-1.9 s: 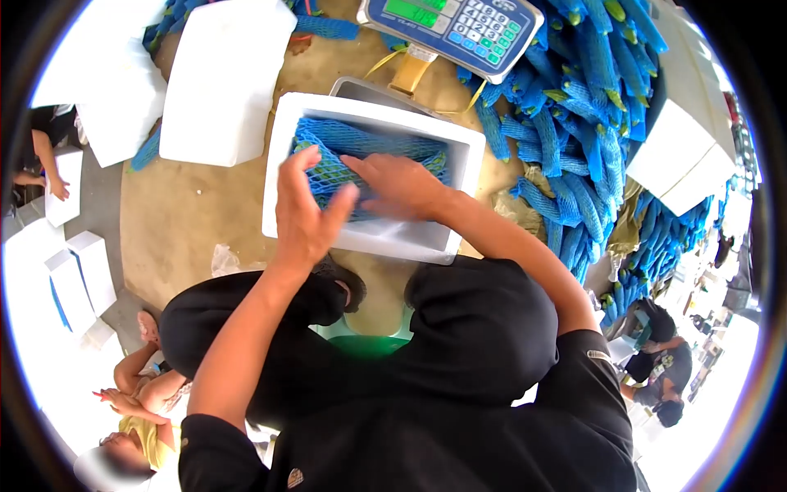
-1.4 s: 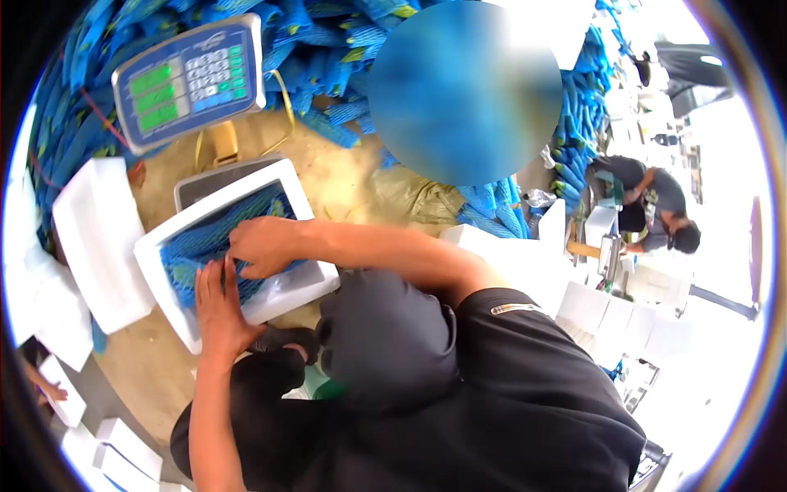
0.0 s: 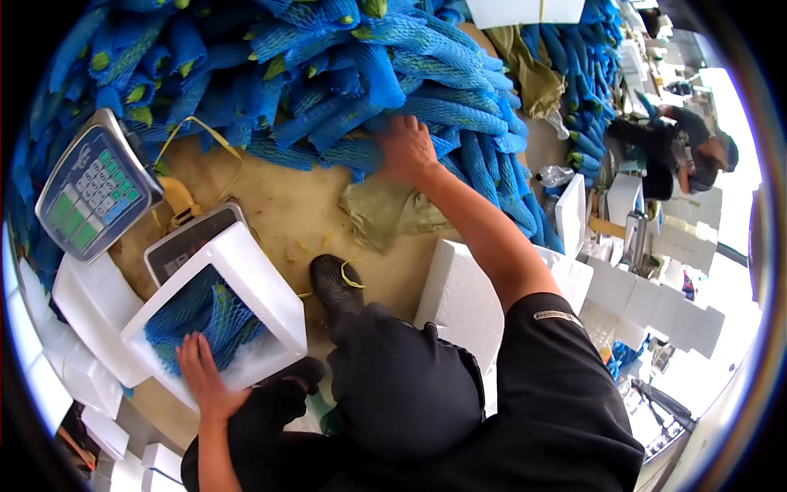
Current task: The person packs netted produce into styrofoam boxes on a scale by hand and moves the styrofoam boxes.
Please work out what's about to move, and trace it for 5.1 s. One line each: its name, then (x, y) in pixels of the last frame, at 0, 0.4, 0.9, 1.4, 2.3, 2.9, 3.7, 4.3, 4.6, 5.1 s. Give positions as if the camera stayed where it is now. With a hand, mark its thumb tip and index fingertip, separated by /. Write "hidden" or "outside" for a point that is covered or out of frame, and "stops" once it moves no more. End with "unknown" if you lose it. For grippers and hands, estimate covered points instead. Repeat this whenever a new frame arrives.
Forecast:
gourd in blue netting: (357, 155) (366, 186) (239, 375) (213, 358) (195, 393) hidden hidden hidden hidden hidden
gourd in blue netting: hidden (386, 151) (195, 307) (152, 341) (167, 352) (207, 337) (210, 335) hidden hidden hidden
gourd in blue netting: hidden (453, 151) (453, 151) (453, 151) (453, 151) (453, 151) (430, 200) (170, 381) (182, 383) (196, 370)
left hand: (239, 376)/(200, 333) (241, 380)/(199, 338) (239, 382)/(201, 345) (236, 384)/(195, 353) (166, 389)/(157, 387) (238, 377)/(206, 356) (239, 388)/(213, 357) (242, 404)/(209, 390) (218, 411)/(194, 406) (179, 396)/(148, 397)
right hand: (382, 169)/(380, 139) (405, 208)/(400, 176) (307, 372)/(256, 337) (189, 359)/(155, 328) (208, 369)/(182, 347) (243, 375)/(225, 354) (422, 181)/(421, 180) (207, 381)/(162, 383) (207, 374)/(175, 357) (315, 316)/(306, 294)

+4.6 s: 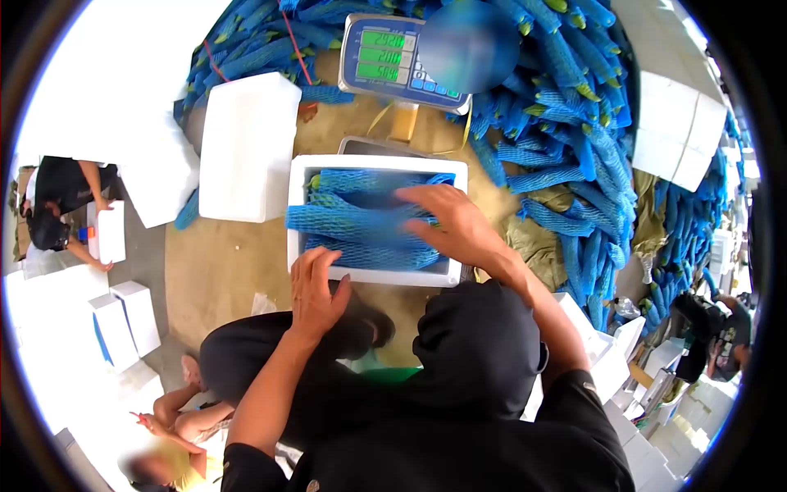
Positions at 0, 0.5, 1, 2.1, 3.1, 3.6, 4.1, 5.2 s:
gourd in blue netting: (357, 223) (374, 226) (375, 223) (380, 225) (391, 225) (391, 225) (391, 225) hidden
gourd in blue netting: hidden hidden hidden hidden (506, 272) (498, 257) stops
gourd in blue netting: (556, 219) (556, 219) (556, 219) (556, 219) (556, 219) (550, 217) (533, 204) (379, 184)
left hand: (342, 276)/(336, 251) (323, 235)/(293, 209) (366, 228)/(340, 199) (352, 208)/(341, 208) (374, 282)/(396, 230) (378, 276)/(400, 227) (380, 278)/(396, 217) (363, 236)/(353, 197)
right hand: (414, 226)/(405, 193) (491, 258)/(491, 242) (437, 245)/(429, 217) (430, 249)/(417, 220) (496, 322)/(505, 321) (554, 219)/(555, 213) (524, 219)/(531, 205) (390, 204)/(398, 198)

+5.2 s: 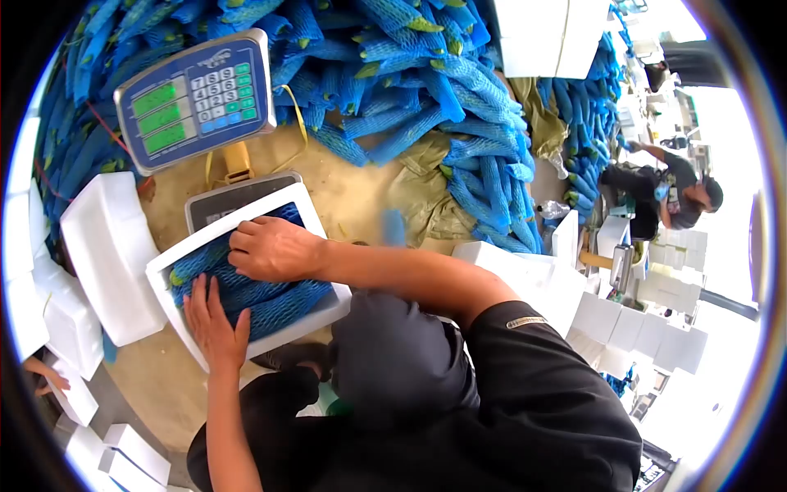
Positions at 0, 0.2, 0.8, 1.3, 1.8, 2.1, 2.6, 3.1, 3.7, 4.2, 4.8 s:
gourd in blue netting: (482, 149) (482, 149) (407, 162) (439, 195) (262, 227) (187, 290) (221, 307) (232, 280) (221, 266) (225, 257) (236, 254)
left hand: (243, 309)/(212, 279) (243, 307)/(213, 278) (243, 309)/(214, 279) (272, 355)/(251, 330) (320, 395)/(314, 374) (319, 394)/(312, 372) (311, 393)/(300, 365) (303, 391)/(291, 360) (219, 321)/(172, 297) (210, 302)/(170, 277) (194, 303)/(164, 296)
right hand: (246, 270)/(250, 261) (274, 205)/(274, 192) (404, 147)/(399, 153) (451, 245)/(452, 220) (343, 287)/(299, 211) (246, 303)/(211, 263) (249, 306)/(227, 261) (278, 309)/(262, 272) (261, 272)/(239, 245) (244, 266)/(244, 236) (299, 258)/(287, 235)

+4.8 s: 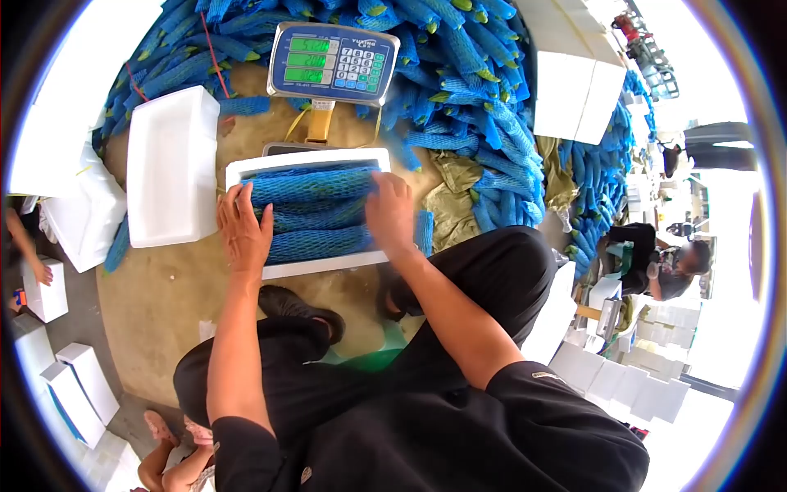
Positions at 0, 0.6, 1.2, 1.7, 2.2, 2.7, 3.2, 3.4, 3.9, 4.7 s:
white styrofoam box: (314, 213) (314, 213) (314, 213) (314, 213) (312, 212) (311, 212) (312, 208) (299, 225) (203, 310) (160, 323)
left hand: (266, 205)/(249, 183) (261, 204)/(246, 183) (263, 212)/(249, 182) (266, 207)/(255, 180) (252, 210)/(223, 190) (255, 202)/(244, 193) (253, 241)/(257, 213) (238, 265)/(233, 247) (182, 358)/(177, 351) (155, 382)/(137, 364)
right hand: (374, 195)/(375, 173) (352, 198)/(360, 166) (281, 198)/(283, 173) (289, 201)/(282, 177) (363, 203)/(369, 186) (357, 194)/(368, 195) (377, 212)/(389, 209) (369, 233)/(379, 225) (235, 304)/(248, 280) (340, 280)/(323, 259)

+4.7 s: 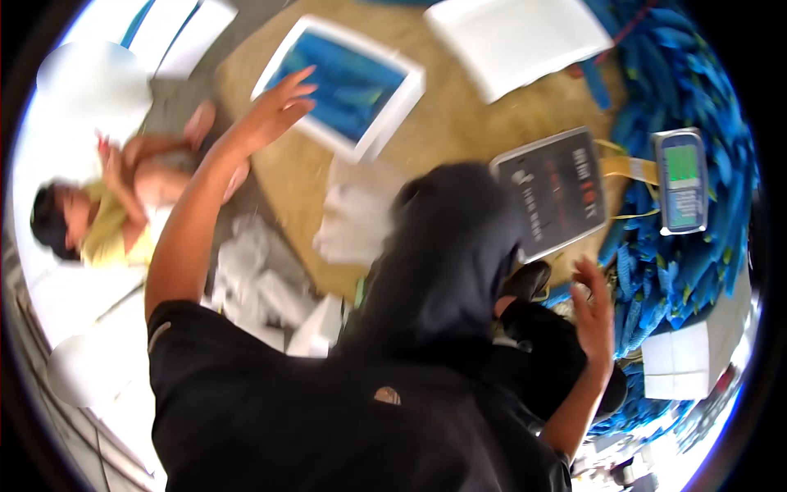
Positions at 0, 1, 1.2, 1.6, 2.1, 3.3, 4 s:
white styrofoam box: hidden hidden (531, 409) (531, 409) (559, 419) (638, 399) (638, 239)
white styrofoam box: hidden hidden (530, 463) (505, 430) (543, 422) (571, 461) (581, 422)
left hand: (307, 105)/(312, 71) (310, 323)/(290, 299) (314, 228)/(298, 199) (313, 211)/(301, 185) (291, 225)/(286, 201) (650, 385)/(666, 394) (643, 213)/(672, 211)
right hand: (576, 287)/(583, 262) (621, 341)/(633, 322) (628, 404)/(644, 393) (531, 411)/(531, 415) (545, 438)/(536, 424) (536, 479)/(550, 475) (555, 426)/(563, 424)

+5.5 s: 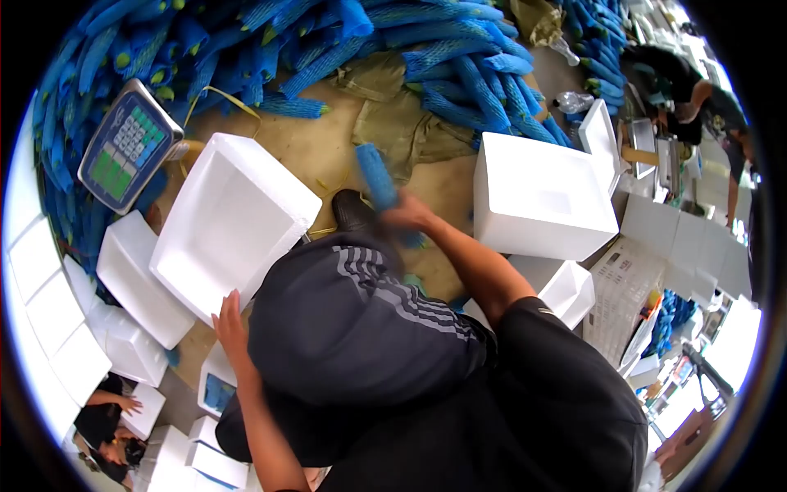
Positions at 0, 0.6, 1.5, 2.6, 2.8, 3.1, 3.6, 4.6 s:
gourd in blue netting: (380, 184) (232, 187) (242, 256) hidden hidden hidden hidden (221, 414)
white styrofoam box: (234, 228) (243, 249) (229, 245) (233, 233) stops
white plastic bag roll: hidden hidden hidden (324, 370) (322, 368) (330, 382) (327, 464) (215, 435)
left hand: (261, 319)/(236, 295) (254, 321)/(247, 304) (254, 310)/(248, 303) (352, 377)/(336, 378) (353, 379)/(342, 377) (364, 400)/(352, 396) (359, 482)/(343, 471) (236, 455)/(209, 444)
right hand: (385, 217)/(396, 199) (286, 230)/(258, 166) (266, 264)/(260, 243) (243, 312)/(240, 287) (262, 360)/(255, 329) (265, 383)/(254, 351) outside/(236, 485) (182, 426)/(184, 407)

